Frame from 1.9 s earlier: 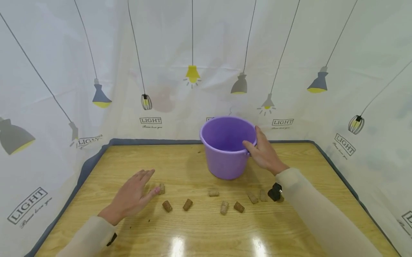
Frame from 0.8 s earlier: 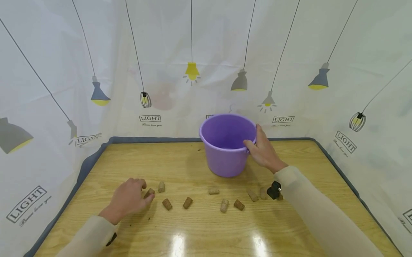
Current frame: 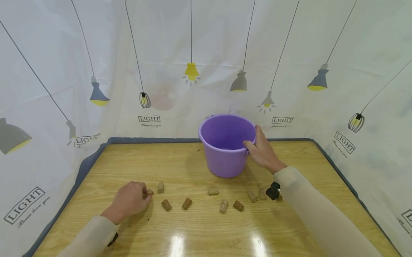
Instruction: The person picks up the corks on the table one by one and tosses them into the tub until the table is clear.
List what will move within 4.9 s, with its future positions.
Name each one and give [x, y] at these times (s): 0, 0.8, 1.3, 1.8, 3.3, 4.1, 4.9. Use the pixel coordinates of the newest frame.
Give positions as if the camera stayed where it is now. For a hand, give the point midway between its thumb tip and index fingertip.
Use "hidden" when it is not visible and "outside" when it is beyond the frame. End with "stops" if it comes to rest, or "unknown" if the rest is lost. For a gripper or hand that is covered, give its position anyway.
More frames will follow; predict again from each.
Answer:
brown cork: [149, 193] [149, 193] [149, 193] [150, 191] [163, 175] [172, 167] [180, 160]
left hand: [151, 193] [150, 195] [150, 195] [153, 191] [166, 177] [174, 169] [182, 163]

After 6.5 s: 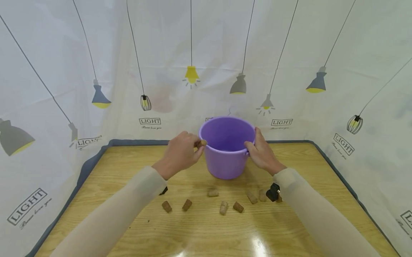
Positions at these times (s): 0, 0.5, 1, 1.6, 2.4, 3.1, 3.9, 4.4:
brown cork: [202, 143] [207, 140] [213, 136] [217, 135] hidden hidden hidden hidden
left hand: [202, 148] [208, 142] [214, 139] [218, 138] [218, 137] [217, 134] [209, 136] [201, 140]

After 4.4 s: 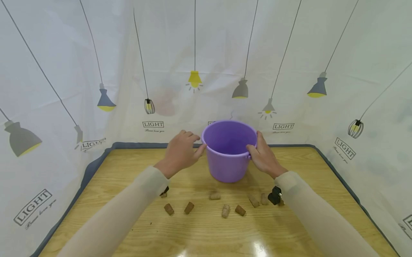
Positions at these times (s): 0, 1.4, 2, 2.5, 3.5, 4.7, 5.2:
pale beige cork: [164, 194] [164, 194] [164, 194] [164, 194] [164, 194] [163, 190] [167, 184]
left hand: [204, 142] [184, 152] [178, 162] [174, 173] [169, 185] [164, 189] [169, 184]

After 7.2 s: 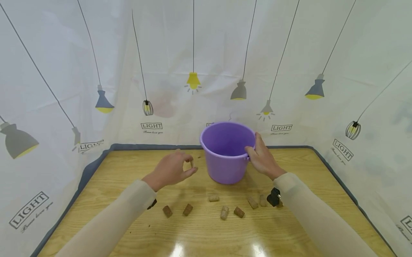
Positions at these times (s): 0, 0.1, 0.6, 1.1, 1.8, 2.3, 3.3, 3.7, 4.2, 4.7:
pale beige cork: [192, 164] [194, 163] [199, 157] [205, 151] [211, 145] [216, 141] [222, 140] hidden hidden hidden
left hand: [195, 168] [197, 166] [201, 160] [207, 152] [212, 148] [217, 146] [224, 144] [224, 142] stops

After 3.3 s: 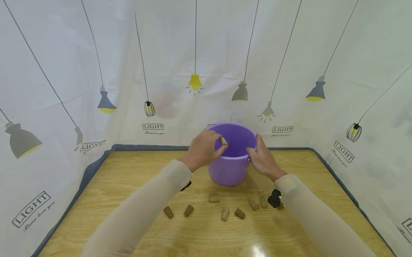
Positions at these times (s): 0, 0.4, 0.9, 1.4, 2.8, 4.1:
left hand: [225, 145] [226, 143] [225, 141] [224, 142] [208, 151] [192, 165]

